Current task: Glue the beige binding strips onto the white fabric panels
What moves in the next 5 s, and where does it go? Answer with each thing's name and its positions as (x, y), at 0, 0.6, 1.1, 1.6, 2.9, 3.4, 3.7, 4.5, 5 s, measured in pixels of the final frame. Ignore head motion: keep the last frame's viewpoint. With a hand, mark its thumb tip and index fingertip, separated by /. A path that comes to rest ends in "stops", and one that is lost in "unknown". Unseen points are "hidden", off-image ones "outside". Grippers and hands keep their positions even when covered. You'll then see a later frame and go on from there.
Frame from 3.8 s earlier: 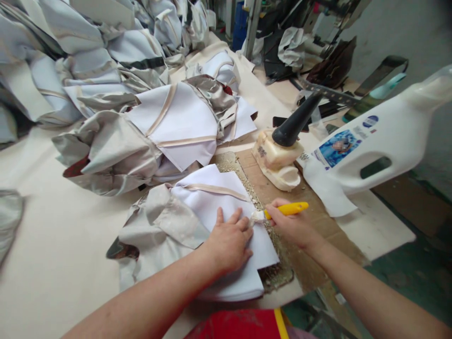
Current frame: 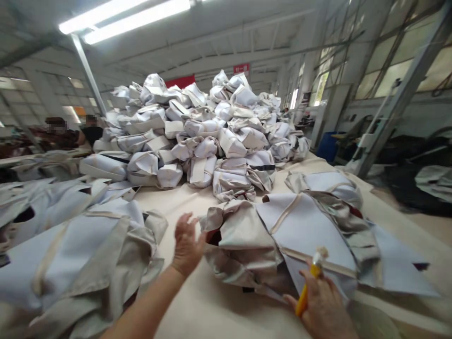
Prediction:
yellow-handled glue brush: (309, 282) outside hidden hidden hidden outside outside outside outside
white panel with beige strips and black band: (314, 235) (351, 214) outside outside outside outside outside outside outside
left hand: (203, 231)/(199, 221) (279, 319)/(274, 307) unknown

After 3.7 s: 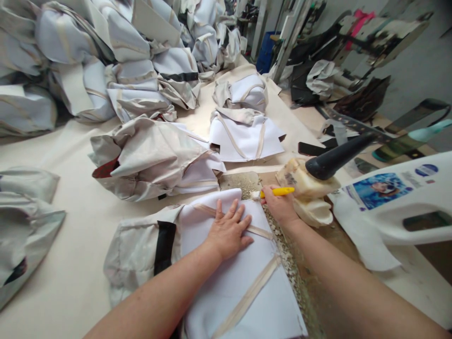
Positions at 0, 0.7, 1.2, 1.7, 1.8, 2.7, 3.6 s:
yellow-handled glue brush: (274, 192) (285, 209) (296, 225) (306, 244) (304, 250) (314, 275) (335, 326)
white panel with beige strips and black band: (212, 268) (209, 271) (208, 271) (206, 265) (206, 267) (203, 260) (200, 253)
left hand: (254, 241)/(252, 219) (254, 239)/(255, 225) (254, 239)/(258, 232) (257, 252)/(261, 239) (258, 254)/(262, 240) (272, 306)/(276, 279) (271, 306)/(276, 281)
right hand: (267, 190)/(264, 199) (274, 207)/(274, 218) (281, 220)/(282, 232) (288, 235)/(294, 251) (288, 238)/(292, 253) (296, 261)/(301, 279) (309, 305)/(313, 325)

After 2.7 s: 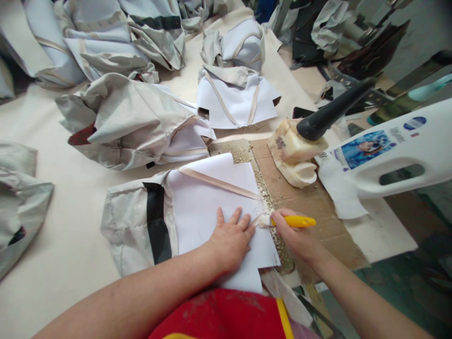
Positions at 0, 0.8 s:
yellow-handled glue brush: (288, 221) (300, 256)
right hand: (274, 212)/(277, 226) (282, 244)/(283, 257)

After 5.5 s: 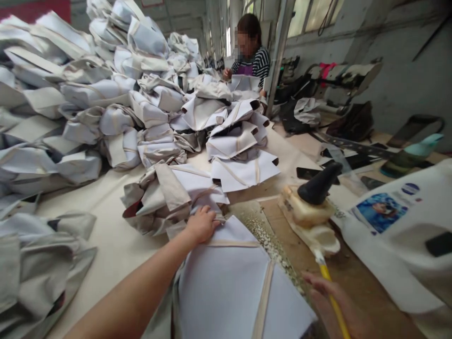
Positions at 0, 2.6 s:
white panel with beige strips and grey lining: (230, 282) (219, 283)
left hand: (217, 224)/(213, 221) (227, 249)/(224, 221)

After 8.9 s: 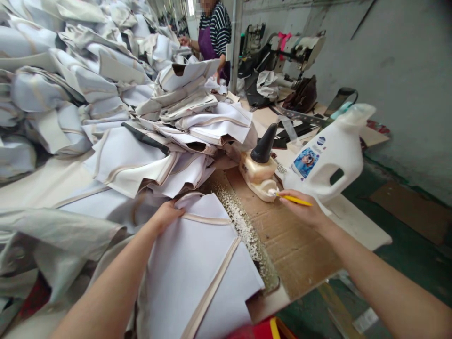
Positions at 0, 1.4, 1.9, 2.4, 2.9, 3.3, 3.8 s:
yellow-handled glue brush: (292, 198) (286, 193) (241, 193) (243, 200) (238, 191) (249, 215) (269, 248)
white panel with beige strips and grey lining: (191, 268) (198, 276) (198, 267) (197, 269) (195, 271) (196, 278) (193, 282)
left hand: (186, 210)/(186, 201) (219, 220)/(220, 208) (214, 212)/(217, 202) (213, 211)/(217, 202) (214, 213)/(216, 208) (221, 240)/(224, 230) (220, 238)/(225, 228)
right hand: (283, 198)/(280, 195) (269, 193)/(271, 194) (232, 194)/(233, 197) (234, 203)/(235, 207) (230, 193)/(230, 197) (241, 219)/(243, 223) (254, 244)/(257, 253)

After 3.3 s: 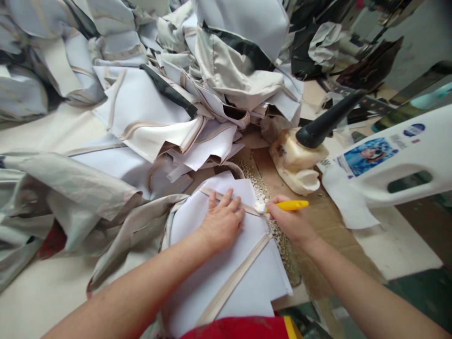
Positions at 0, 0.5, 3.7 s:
yellow-handled glue brush: (284, 205) (303, 247) hidden
white panel with beige strips and grey lining: (208, 254) (205, 257) outside
left hand: (242, 224)/(245, 214) (240, 222)/(245, 212) (89, 129)/(85, 102)
right hand: (272, 207)/(273, 212) (283, 238)/(285, 248) unknown

